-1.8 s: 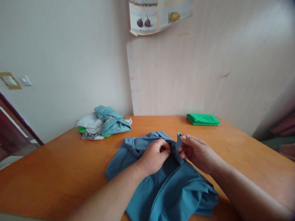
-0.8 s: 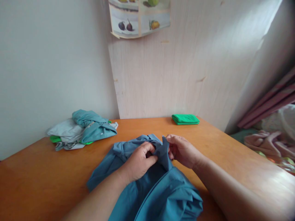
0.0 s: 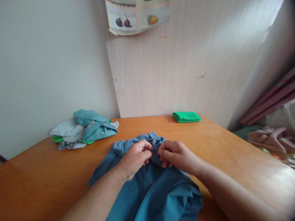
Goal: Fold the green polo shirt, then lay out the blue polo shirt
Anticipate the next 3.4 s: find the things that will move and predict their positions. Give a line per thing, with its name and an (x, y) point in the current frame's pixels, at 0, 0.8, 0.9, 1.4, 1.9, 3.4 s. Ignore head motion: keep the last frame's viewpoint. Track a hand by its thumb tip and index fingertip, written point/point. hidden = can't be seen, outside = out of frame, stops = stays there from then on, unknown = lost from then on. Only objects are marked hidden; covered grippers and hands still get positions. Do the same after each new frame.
blue polo shirt: (148, 181) (148, 181) (148, 181) (147, 180) (146, 179) (146, 174)
left hand: (152, 154)/(152, 151) (156, 151)/(154, 153) (156, 151)/(154, 153) (156, 152)/(159, 155) (154, 149)/(155, 144) (134, 136)/(133, 136)
right hand: (158, 153)/(160, 158) (158, 154)/(160, 155) (158, 154)/(160, 155) (159, 151)/(159, 154) (162, 142)/(163, 147) (173, 134)/(173, 137)

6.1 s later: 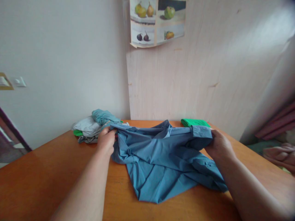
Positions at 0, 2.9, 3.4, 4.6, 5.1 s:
blue polo shirt: (161, 157) (173, 162) (171, 169) (162, 163) (166, 164)
pile of teal, grey and green clothes: (96, 126) (96, 126) (96, 126) (103, 127) (100, 125)
left hand: (119, 127)/(117, 126) (133, 133)/(131, 129) (132, 134)/(133, 134) (94, 120)/(93, 119) (108, 136)/(103, 126)
right hand: (205, 130)/(208, 133) (218, 132)/(218, 130) (166, 157)/(166, 150) (167, 159)/(165, 151) unknown

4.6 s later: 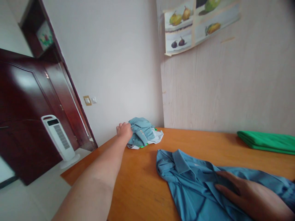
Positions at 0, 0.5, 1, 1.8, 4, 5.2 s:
blue polo shirt: (212, 190) (219, 194) (226, 199) (216, 199) (197, 183) (200, 186)
left hand: (134, 127)/(134, 126) (145, 142)/(141, 132) (145, 139)/(139, 133) (168, 152)/(169, 149) (158, 147)/(156, 145) (188, 195)/(191, 194)

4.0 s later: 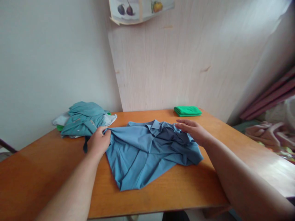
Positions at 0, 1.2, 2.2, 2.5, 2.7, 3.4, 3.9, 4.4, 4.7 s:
blue polo shirt: (145, 149) (147, 151) (149, 162) (149, 162) (148, 162) (147, 162) (147, 168) (148, 163) (142, 170)
left hand: (111, 131)/(109, 129) (138, 160)/(140, 158) (140, 158)/(143, 150) (139, 154)/(139, 155) (139, 146)/(138, 151) (122, 131)/(125, 130) (137, 146)/(136, 151) (140, 135)/(141, 139) (139, 173)/(136, 174)
right hand: (177, 124)/(175, 122) (191, 120)/(191, 118) (170, 139)/(173, 142) (173, 125)/(173, 130) (174, 123)/(176, 128) (178, 120)/(177, 124) (175, 122)/(175, 131) (163, 127)/(164, 130) (172, 132)/(177, 135)

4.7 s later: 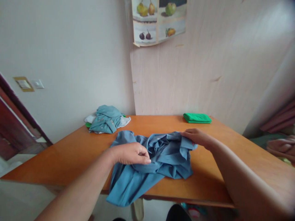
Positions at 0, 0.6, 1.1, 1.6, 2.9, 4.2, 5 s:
left hand: (151, 162)/(148, 164) (153, 160)/(158, 136) (159, 154)/(159, 128) (157, 145)/(158, 143) (160, 141)/(158, 142) (160, 144)/(159, 143) (158, 145)/(158, 143)
right hand: (180, 134)/(185, 139) (163, 146)/(160, 142) (161, 140)/(160, 137) (169, 136)/(170, 137) (166, 141)/(164, 142) (167, 138)/(169, 132) (166, 140)/(162, 140)

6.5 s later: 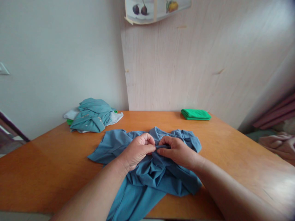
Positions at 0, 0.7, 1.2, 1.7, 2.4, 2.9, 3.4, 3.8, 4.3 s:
left hand: (155, 150)/(154, 146) (157, 152)/(157, 146) (158, 150)/(156, 148) (155, 152)/(152, 145) (157, 152)/(159, 151) (155, 164)/(158, 154) (161, 151)/(158, 150) (161, 155)/(162, 149) (156, 152)/(160, 151)
right hand: (159, 151)/(160, 150) (159, 148)/(160, 149) (159, 151)/(159, 151) (159, 155)/(159, 152) (160, 148)/(163, 160) (161, 150)/(168, 155) (165, 146)/(163, 143) (174, 172)/(158, 149) (175, 142)/(172, 145)

